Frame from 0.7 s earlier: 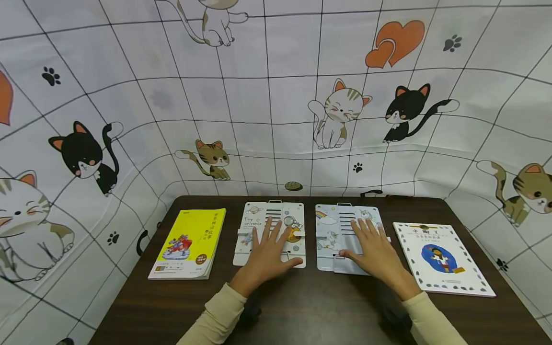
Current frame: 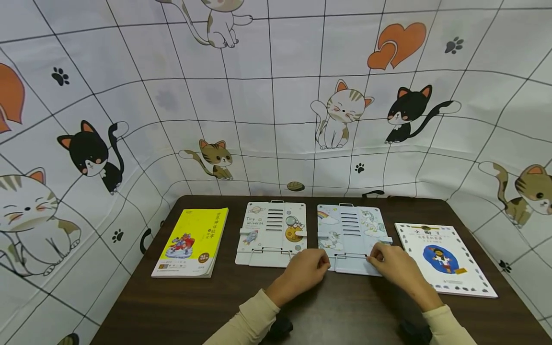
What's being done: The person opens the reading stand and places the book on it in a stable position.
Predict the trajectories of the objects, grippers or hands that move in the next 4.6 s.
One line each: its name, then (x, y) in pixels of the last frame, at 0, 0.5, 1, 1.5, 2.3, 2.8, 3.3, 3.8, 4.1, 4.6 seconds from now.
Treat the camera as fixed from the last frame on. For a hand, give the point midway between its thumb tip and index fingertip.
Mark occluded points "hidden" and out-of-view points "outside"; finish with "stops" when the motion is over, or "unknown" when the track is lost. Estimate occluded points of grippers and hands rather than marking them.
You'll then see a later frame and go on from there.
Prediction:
light blue unicorn reading stand: (353, 238) (353, 238) (352, 237) (352, 237) (352, 237) (352, 237) (353, 237) (353, 236) (353, 231) (355, 224)
left hand: (325, 263) (331, 267) (333, 267) (333, 268) (333, 261) (318, 222) (317, 225) (316, 224) (316, 217) (319, 208)
right hand: (365, 258) (372, 268) (374, 271) (375, 270) (378, 266) (380, 224) (379, 226) (380, 224) (382, 221) (385, 215)

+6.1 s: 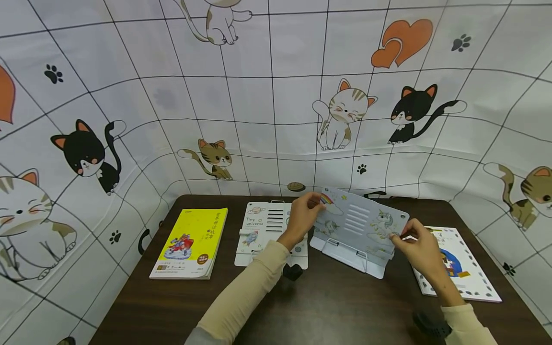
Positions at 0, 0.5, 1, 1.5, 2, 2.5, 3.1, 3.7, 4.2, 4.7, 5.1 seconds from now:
light blue unicorn reading stand: (355, 228) (343, 232) (330, 230) (330, 231) (332, 229) (331, 228) (336, 227) (347, 222) (351, 216) stops
left hand: (321, 201) (318, 194) (321, 188) (319, 191) (335, 232) (336, 234) (337, 237) (330, 224) (319, 206) (317, 202) (314, 203)
right hand: (391, 234) (364, 254) (333, 258) (330, 257) (330, 255) (343, 193) (331, 184) (364, 185) (385, 193) (389, 197) (367, 238)

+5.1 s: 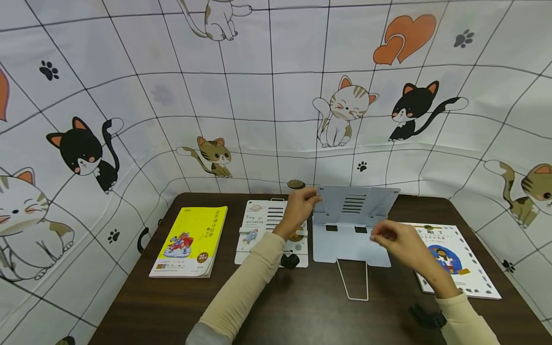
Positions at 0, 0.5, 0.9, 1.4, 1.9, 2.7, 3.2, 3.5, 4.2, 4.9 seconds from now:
left hand: (315, 201) (316, 201) (315, 202) (316, 202) (314, 203) (318, 204) (319, 208) (317, 211) stops
right hand: (367, 236) (356, 298) (356, 300) (359, 276) (356, 246) (359, 245) (358, 245) (358, 245) (379, 231) (400, 213)

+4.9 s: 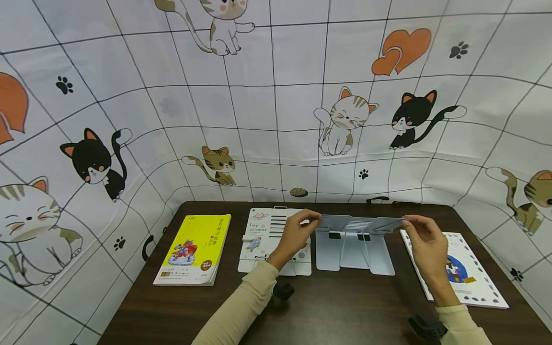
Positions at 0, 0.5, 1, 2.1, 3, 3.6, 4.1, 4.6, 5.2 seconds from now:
left hand: (318, 219) (321, 221) (332, 234) (377, 248) (350, 219) (338, 197) (343, 198) (342, 199) (330, 202)
right hand: (402, 219) (403, 217) (399, 203) (359, 181) (372, 193) (391, 234) (383, 247) (384, 247) (394, 237)

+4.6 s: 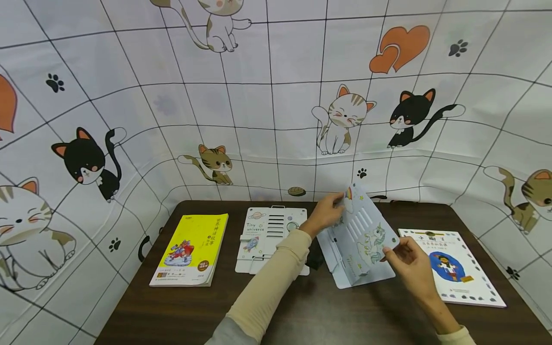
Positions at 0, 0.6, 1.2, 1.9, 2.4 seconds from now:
light blue unicorn reading stand: (358, 235) (357, 232) (358, 228) (355, 220) (355, 220)
left hand: (340, 198) (328, 201) (325, 206) (321, 210) (319, 207)
right hand: (383, 247) (392, 237) (398, 219) (388, 199) (391, 201)

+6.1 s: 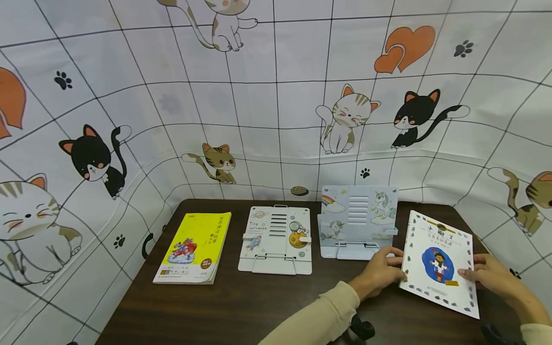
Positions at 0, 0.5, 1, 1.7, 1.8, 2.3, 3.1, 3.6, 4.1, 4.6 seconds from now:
white picture book with blue circle: (438, 264) (430, 251) (413, 233) (383, 209) (380, 207) (368, 198) (361, 204) (359, 212) (358, 217) (359, 217)
left hand: (401, 266) (398, 245) (378, 227) (349, 209) (346, 206) (334, 196) (330, 204) (328, 209) (326, 214) (326, 214)

